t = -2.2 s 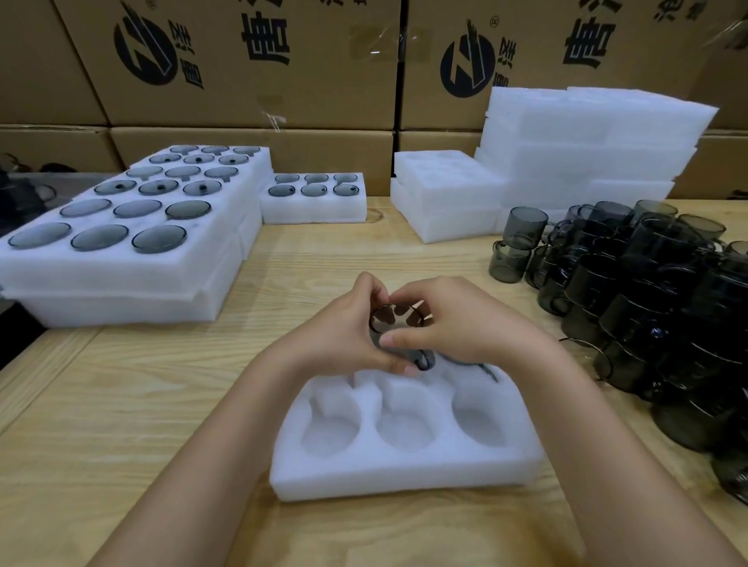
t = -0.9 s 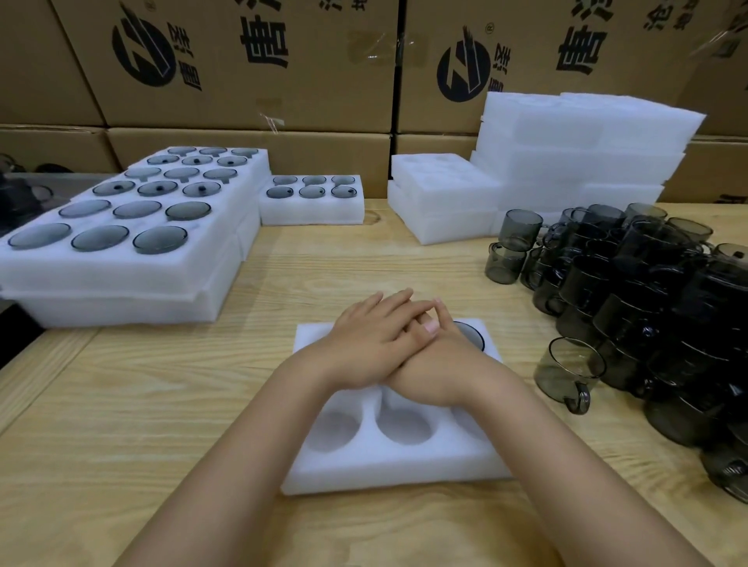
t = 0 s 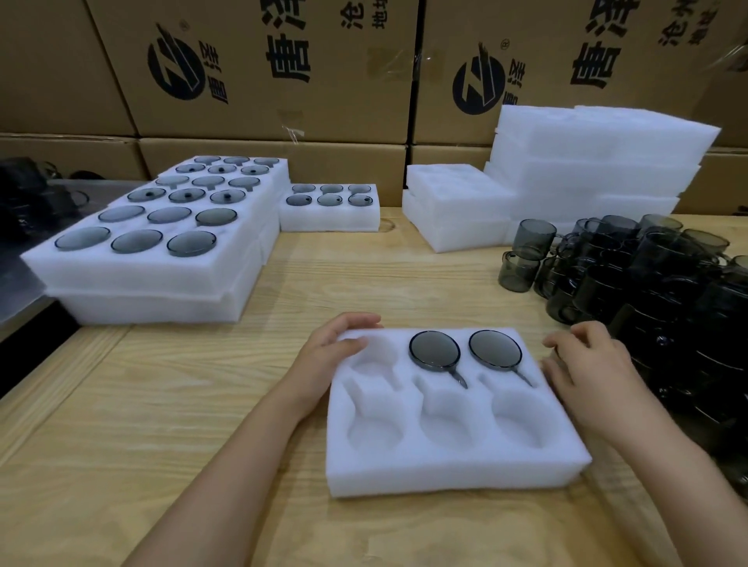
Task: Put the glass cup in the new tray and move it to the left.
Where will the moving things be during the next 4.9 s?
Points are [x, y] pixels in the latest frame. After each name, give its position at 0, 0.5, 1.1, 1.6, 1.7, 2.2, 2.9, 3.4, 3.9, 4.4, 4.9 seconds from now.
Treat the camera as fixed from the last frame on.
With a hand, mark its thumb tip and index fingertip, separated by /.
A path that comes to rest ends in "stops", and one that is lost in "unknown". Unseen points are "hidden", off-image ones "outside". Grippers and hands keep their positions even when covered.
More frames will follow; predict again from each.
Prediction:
white foam tray: [450, 409] [450, 409] [450, 409] [450, 409] [450, 409] [450, 409] [450, 409] [483, 407] [494, 401] [470, 369] [466, 366]
smoky glass cup: [449, 339] [381, 324] [381, 345] [371, 357] [369, 360] [407, 315] stops
smoky glass cup: hidden hidden hidden hidden hidden hidden [728, 302] [545, 292] [618, 340] [605, 348] [560, 352]
left hand: [367, 343]/[380, 323] [383, 329]/[392, 317] [385, 369]/[393, 332] [352, 344]/[381, 306] [362, 332]/[375, 296] [381, 338]/[371, 297] [386, 346]/[384, 302] [399, 333]/[393, 303] [580, 473]/[528, 324] [543, 392]/[495, 305] [521, 403]/[495, 362]
right hand: [550, 359]/[550, 339] [354, 302]/[352, 287] [353, 322]/[342, 317] [341, 351]/[338, 320] [335, 369]/[345, 313] [441, 298]/[462, 251] [677, 308]/[718, 308] [505, 320]/[524, 319] [551, 346]/[573, 330] [539, 319]/[542, 311] [501, 342]/[490, 328]

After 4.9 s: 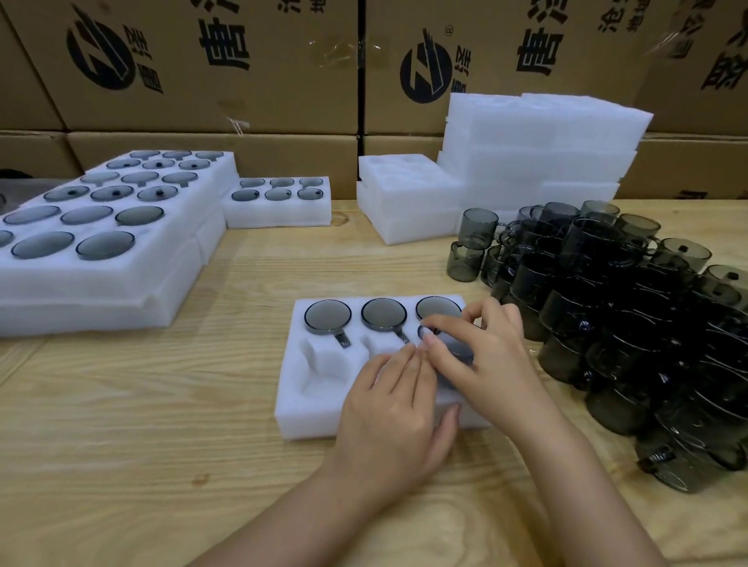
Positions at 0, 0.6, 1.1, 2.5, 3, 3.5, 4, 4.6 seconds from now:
smoky glass cup: [451, 346] [451, 371] hidden [454, 353] stops
smoky glass cup: hidden hidden hidden [502, 238] [384, 341] [396, 334] [381, 353] [379, 358]
left hand: [446, 396]/[424, 355] [449, 392]/[437, 341] [449, 414]/[429, 357] [388, 346]/[358, 298] [400, 368]/[375, 298] [409, 364]/[356, 295] [399, 372]/[375, 312] [375, 357]/[372, 315]
right hand: [427, 335]/[419, 321] [446, 333]/[427, 303] [436, 354]/[432, 307] [486, 259]/[509, 257] [376, 378]/[388, 290] [381, 353]/[408, 284] [376, 369]/[379, 308] [371, 375]/[370, 318]

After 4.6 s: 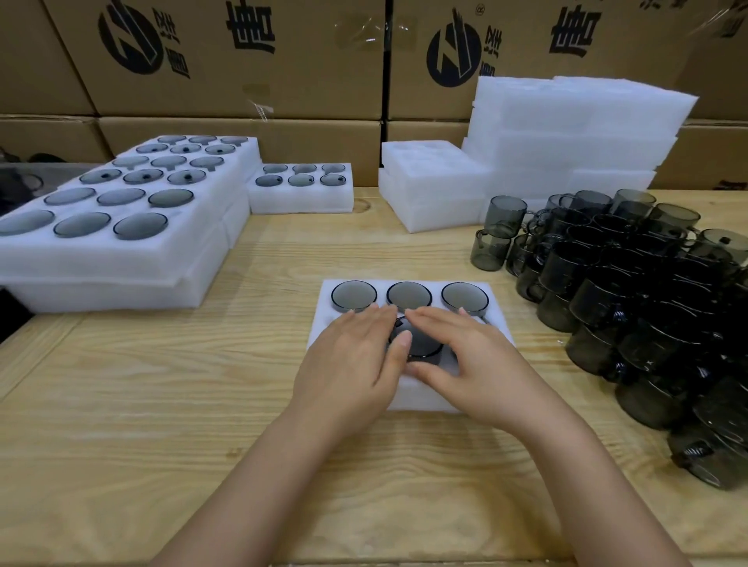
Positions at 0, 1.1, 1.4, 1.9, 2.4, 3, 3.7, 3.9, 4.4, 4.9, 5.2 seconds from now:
smoky glass cup: [505, 215] [505, 215] [515, 203] [473, 225] [409, 257] [370, 306] [347, 328] [341, 336] [339, 345] [349, 343] [355, 342]
left hand: [405, 339]/[399, 299] [434, 387]/[396, 330] [441, 374]/[403, 327] [449, 384]/[416, 322] [362, 325]/[328, 250] [392, 350]/[357, 305] [329, 294]/[344, 283] [328, 302]/[347, 297] [342, 323]/[341, 275] [317, 299]/[326, 281] [321, 288]/[328, 285]
right hand: [399, 359]/[398, 303] [386, 278]/[387, 266] [480, 216]/[486, 201] [500, 222]/[495, 215] [435, 278]/[411, 253] [348, 317]/[364, 304] [330, 341]/[332, 298] [327, 349]/[325, 294] [310, 378]/[338, 309] [306, 327]/[332, 280] [392, 307]/[397, 275]

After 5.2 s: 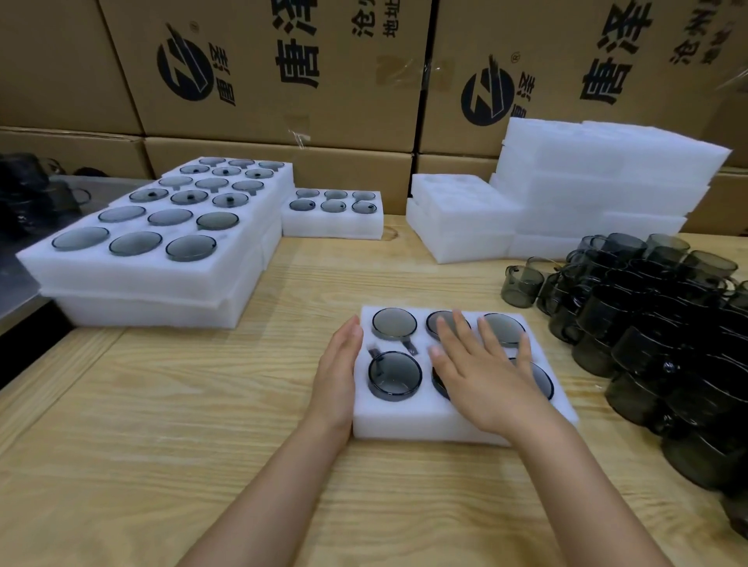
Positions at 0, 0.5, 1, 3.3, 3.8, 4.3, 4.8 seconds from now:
white foam tray: [458, 373] [461, 373] [412, 331] [334, 187] stops
white foam tray: hidden hidden hidden hidden [434, 224] [419, 339] [416, 382]
smoky glass cup: [444, 324] [448, 325] [410, 285] [340, 167] stops
smoky glass cup: [394, 324] [396, 323] [357, 281] [311, 166] stops
smoky glass cup: [536, 381] [518, 381] [477, 342] [367, 178] stops
smoky glass cup: [443, 380] [459, 375] [414, 337] [335, 176] stops
smoky glass cup: [394, 375] [395, 375] [348, 336] [303, 175] stops
left hand: [365, 319]/[367, 315] [362, 334]/[363, 322] [288, 309]/[340, 307] unknown
right hand: [435, 343]/[437, 309] [512, 326]/[515, 336] [495, 327]/[473, 315] unknown

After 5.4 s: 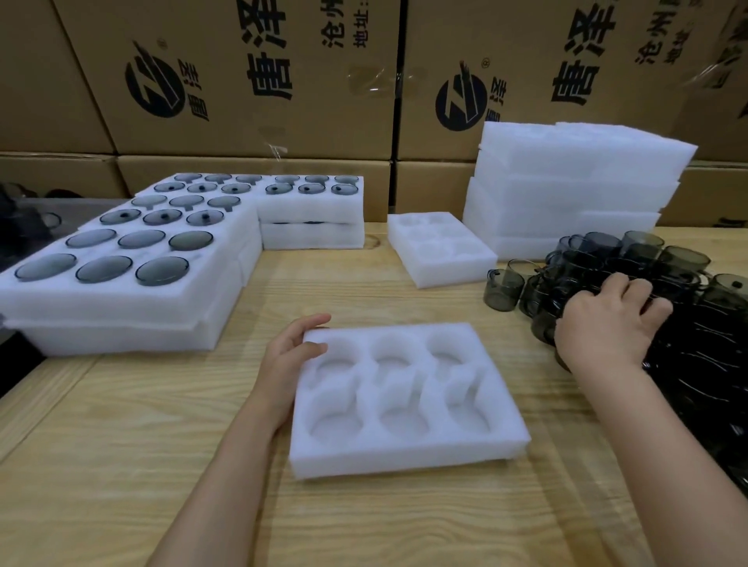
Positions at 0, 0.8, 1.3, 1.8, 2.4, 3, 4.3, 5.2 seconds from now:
smoky glass cup: hidden [457, 337] [476, 345] [478, 339] [462, 351] [449, 369] [471, 359] [471, 359]
left hand: [326, 349]/[332, 318] [347, 317]/[351, 291] [440, 358]/[437, 350] [452, 387]/[440, 308] [449, 380]/[446, 321] [453, 379]/[424, 304] [329, 350]/[329, 324] [356, 342]/[353, 311]
right hand: [578, 325]/[590, 315] [453, 349]/[456, 351] [447, 341]/[482, 292] [470, 333]/[480, 290] [452, 345]/[444, 312] [414, 312]/[414, 303] [589, 338]/[645, 336] [448, 332]/[454, 337]

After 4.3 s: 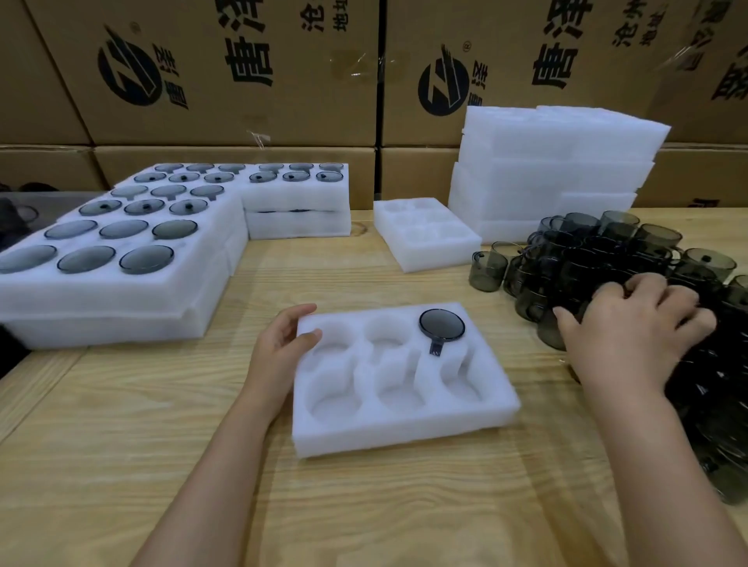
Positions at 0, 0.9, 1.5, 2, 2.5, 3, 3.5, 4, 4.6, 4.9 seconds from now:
smoky glass cup: hidden [434, 317] [411, 322] [400, 334] [391, 355] [397, 338] stops
smoky glass cup: hidden hidden hidden hidden hidden hidden hidden [404, 292] [353, 304] [348, 307]
left hand: [318, 333]/[317, 307] [345, 323]/[340, 294] [392, 345]/[395, 298] [374, 340]/[398, 302] [350, 328]/[367, 306] [330, 340]/[335, 303] [331, 336]/[339, 306] [333, 312]/[346, 305] [347, 322]/[335, 304] [334, 327]/[337, 288]
right hand: [568, 312]/[620, 308] [433, 309]/[439, 314] [408, 319]/[421, 302] [391, 329]/[386, 290] [378, 308]/[380, 290] [392, 293]/[380, 299] [627, 368]/[663, 363] [412, 303]/[407, 297] [346, 307]/[349, 307] [337, 300]/[346, 286]

